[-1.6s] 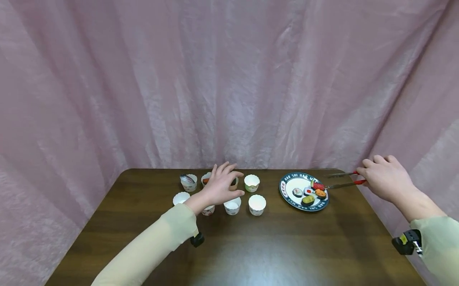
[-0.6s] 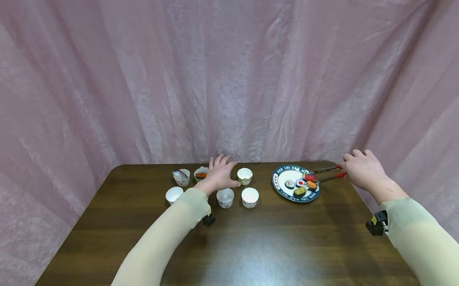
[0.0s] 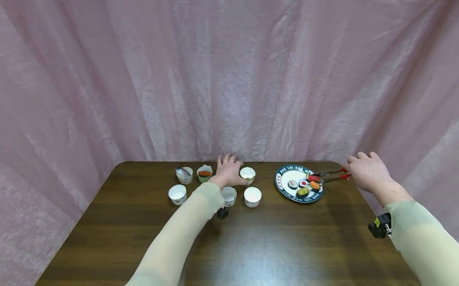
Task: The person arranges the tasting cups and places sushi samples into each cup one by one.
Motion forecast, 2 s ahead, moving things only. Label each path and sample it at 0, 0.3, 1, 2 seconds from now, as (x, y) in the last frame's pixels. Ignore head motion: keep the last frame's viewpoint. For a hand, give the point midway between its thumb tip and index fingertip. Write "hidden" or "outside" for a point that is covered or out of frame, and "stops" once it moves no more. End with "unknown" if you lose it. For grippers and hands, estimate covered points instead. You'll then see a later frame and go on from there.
metal tongs with red handles: (335, 176) (335, 175) (332, 170) (292, 162)
red-topped nigiri sushi: (313, 179) (314, 178) (309, 172) (269, 167)
right hand: (343, 175) (342, 176) (343, 172) (300, 160)

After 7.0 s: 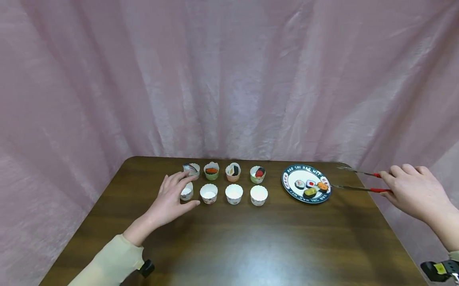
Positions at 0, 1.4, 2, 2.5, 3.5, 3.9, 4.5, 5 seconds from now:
metal tongs with red handles: (367, 181) (366, 192) (351, 189) (349, 188) (351, 178) (338, 167) (288, 160) (250, 164)
orange-topped nigiri sushi: (323, 186) (323, 186) (322, 185) (323, 185) (325, 177) (310, 169) (263, 165) (227, 171)
left hand: (195, 189) (183, 190) stops
right hand: (378, 185) (379, 197) (361, 193) (356, 190) (362, 181) (351, 171) (300, 158) (260, 159)

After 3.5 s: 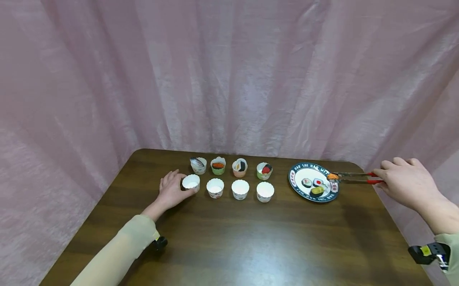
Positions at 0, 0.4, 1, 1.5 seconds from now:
metal tongs with red handles: (361, 178) (347, 167) (296, 158) (257, 160)
orange-topped nigiri sushi: (333, 176) (318, 168) (270, 162) (234, 166)
right hand: (372, 182) (360, 171) (308, 156) (268, 155)

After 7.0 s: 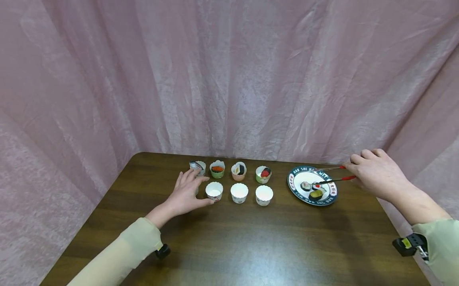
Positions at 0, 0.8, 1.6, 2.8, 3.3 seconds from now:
metal tongs with red handles: (337, 174) (327, 175) (322, 178) stops
right hand: (345, 174) (336, 171) (330, 174) stops

